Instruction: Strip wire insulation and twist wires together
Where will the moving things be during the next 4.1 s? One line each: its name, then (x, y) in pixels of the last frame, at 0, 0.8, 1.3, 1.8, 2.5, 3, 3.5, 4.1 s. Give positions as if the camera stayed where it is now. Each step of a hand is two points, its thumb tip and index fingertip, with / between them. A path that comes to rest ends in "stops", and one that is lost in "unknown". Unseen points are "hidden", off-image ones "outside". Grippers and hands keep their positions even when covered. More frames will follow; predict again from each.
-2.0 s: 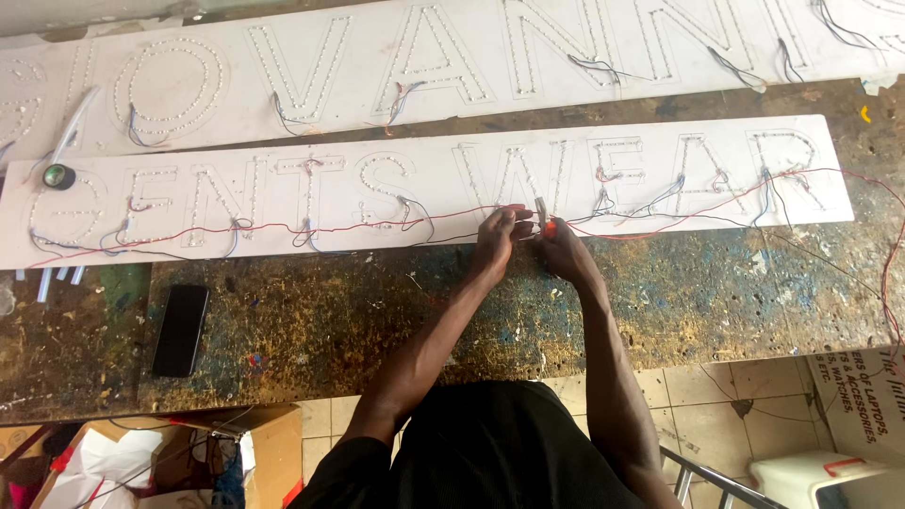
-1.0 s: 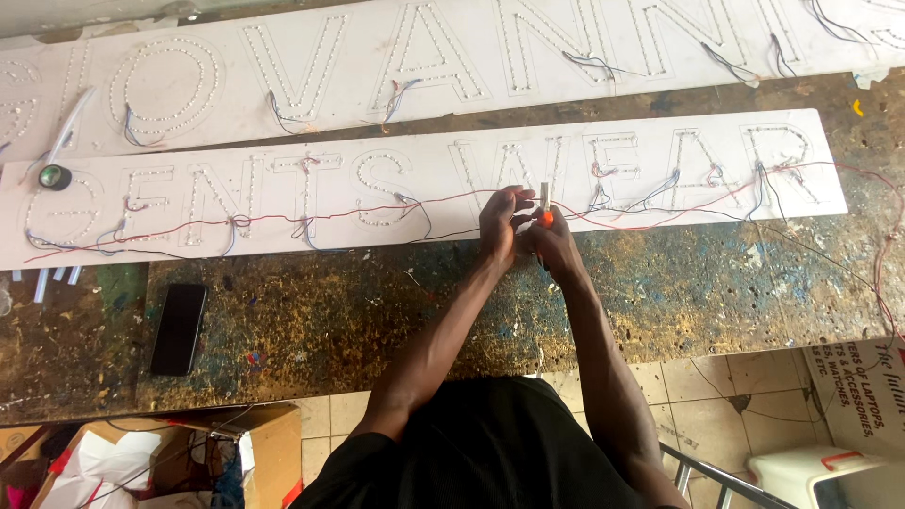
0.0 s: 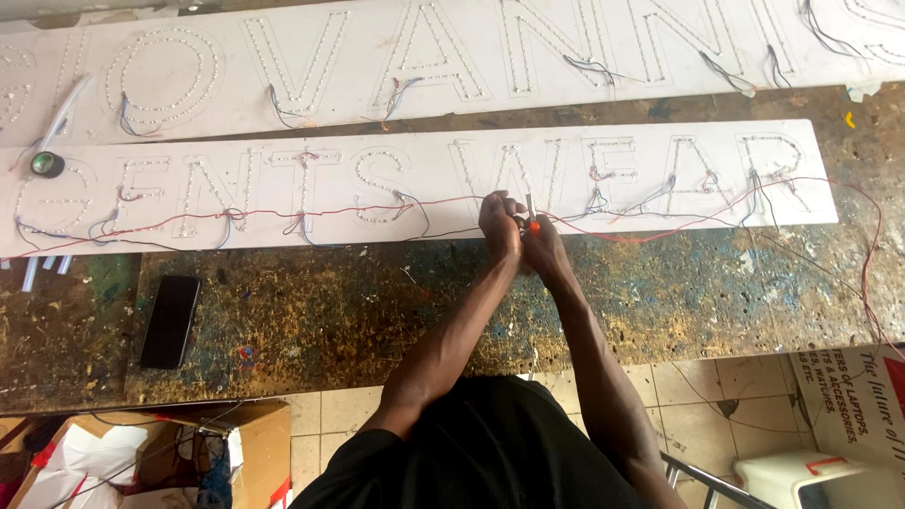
orange-handled pliers: (533, 223) (539, 215) (551, 215) (553, 219) (556, 223) (609, 240) stops
long red wire: (515, 208) (512, 210) (519, 211) (512, 210) (525, 188) (525, 202) (521, 204) (530, 204)
left hand: (489, 197)/(505, 193) (486, 199)/(497, 192) (515, 211)/(515, 224) (517, 214)/(499, 217) (523, 188)/(523, 191) (519, 214)/(524, 202) (517, 225)/(524, 205) (526, 219)/(529, 206)
right hand: (515, 232)/(516, 226) (517, 234)/(523, 221) (524, 243)/(531, 225) (521, 245)/(529, 222) (531, 255)/(536, 222) (570, 232)/(574, 218) (525, 219)/(523, 226) (557, 222)/(552, 215)

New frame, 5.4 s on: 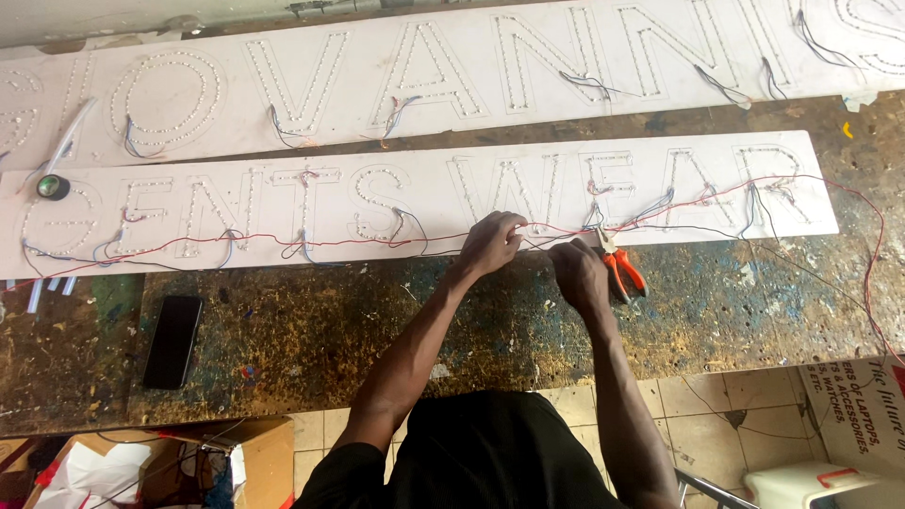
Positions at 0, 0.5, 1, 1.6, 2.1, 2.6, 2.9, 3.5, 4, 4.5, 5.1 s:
right hand: (548, 255)/(548, 256) (550, 233)/(543, 241) (538, 228)/(534, 234) (537, 221)/(533, 226) (532, 226)/(531, 228) (530, 224)/(528, 225) (529, 221)/(529, 222) (534, 226)/(533, 233) (532, 226)/(527, 229) (531, 223)/(529, 225) (527, 249)/(530, 230)

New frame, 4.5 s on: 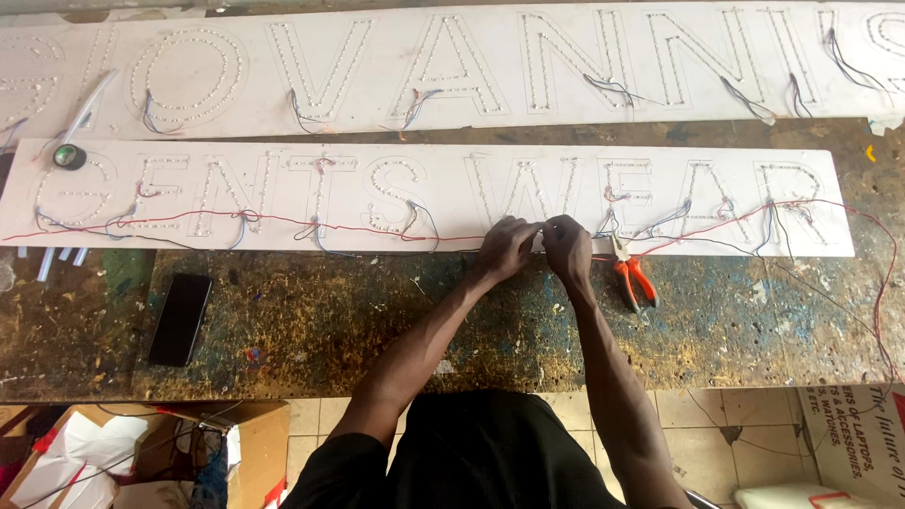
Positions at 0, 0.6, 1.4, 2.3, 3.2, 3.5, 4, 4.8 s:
left hand: (534, 234)/(543, 227) (538, 233)/(545, 231) (536, 236)/(545, 230) (533, 235)/(535, 239) (534, 240)/(535, 241) (534, 238)/(540, 241) (535, 239)/(537, 240) (531, 239)/(532, 244)
right hand: (546, 225)/(543, 227) (540, 250)/(544, 231) (545, 228)/(541, 232) (545, 233)/(546, 226) (547, 233)/(544, 234) (542, 232)/(542, 235) (537, 254)/(531, 236) (539, 233)/(538, 234)

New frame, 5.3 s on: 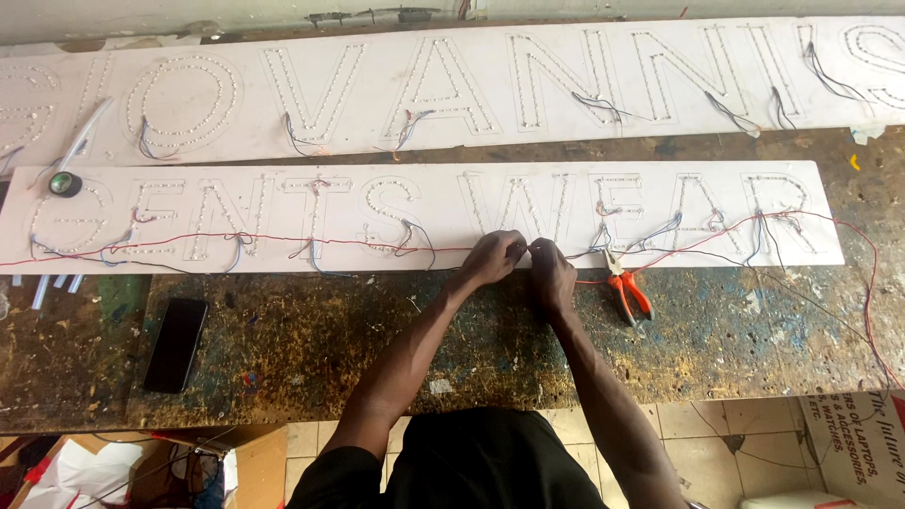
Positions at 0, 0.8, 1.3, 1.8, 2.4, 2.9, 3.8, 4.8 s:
right hand: (533, 251)/(532, 246) (531, 248)/(525, 251) (533, 249)/(533, 239) (527, 244)/(525, 247) (522, 241)/(526, 247) (528, 236)/(527, 241) (529, 249)/(528, 235) (533, 229)/(525, 247)

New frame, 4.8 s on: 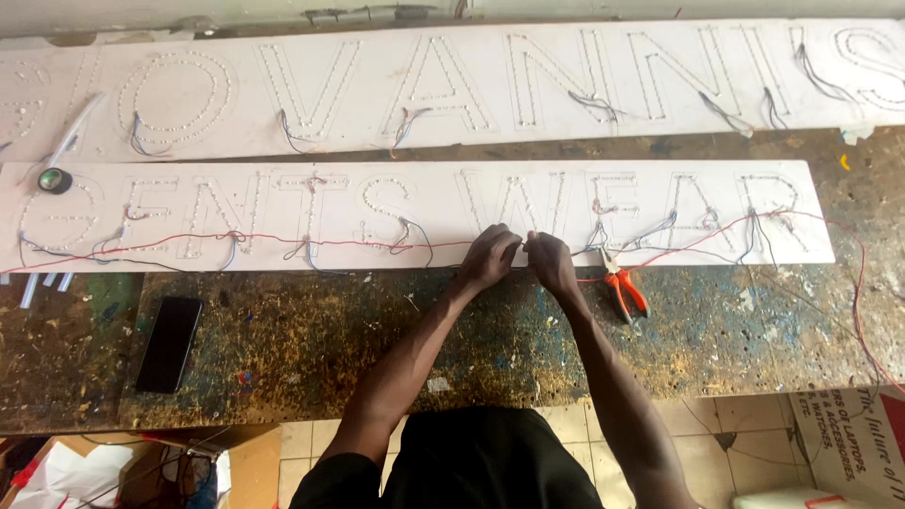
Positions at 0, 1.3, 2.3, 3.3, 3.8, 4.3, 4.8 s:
orange-handled pliers: (619, 283) (619, 283) (625, 271) (637, 276) (648, 271) (655, 272) (655, 274)
long red wire: (523, 242) (524, 252) (529, 248) (554, 252) stops
left hand: (519, 243)/(521, 249) (529, 251)/(530, 247) (527, 246)/(531, 247) (555, 252)/(551, 255) (543, 247)/(554, 238) (534, 255)/(546, 244) (550, 247)/(544, 249)
right hand: (528, 229)/(521, 247) (528, 258)/(525, 258) (600, 291)/(630, 263) (610, 283)/(615, 261) (619, 270)/(618, 244) (625, 267)/(626, 258) (625, 267)/(624, 260)

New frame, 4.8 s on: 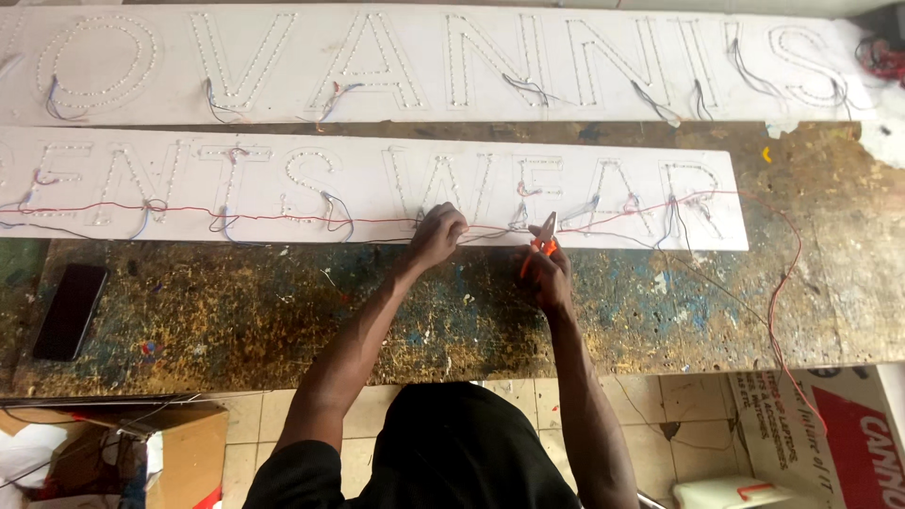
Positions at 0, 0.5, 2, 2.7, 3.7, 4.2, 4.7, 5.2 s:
long red wire: (468, 226) (462, 225) (502, 228) (502, 233) (494, 234) (493, 236) (499, 245) (509, 247)
left hand: (469, 225)/(464, 228) (465, 226)/(464, 225) (496, 234)/(504, 231) (496, 237)/(500, 234) (497, 218)/(505, 204) (523, 240)/(532, 241) (559, 271)/(567, 261) (518, 250)/(526, 250)

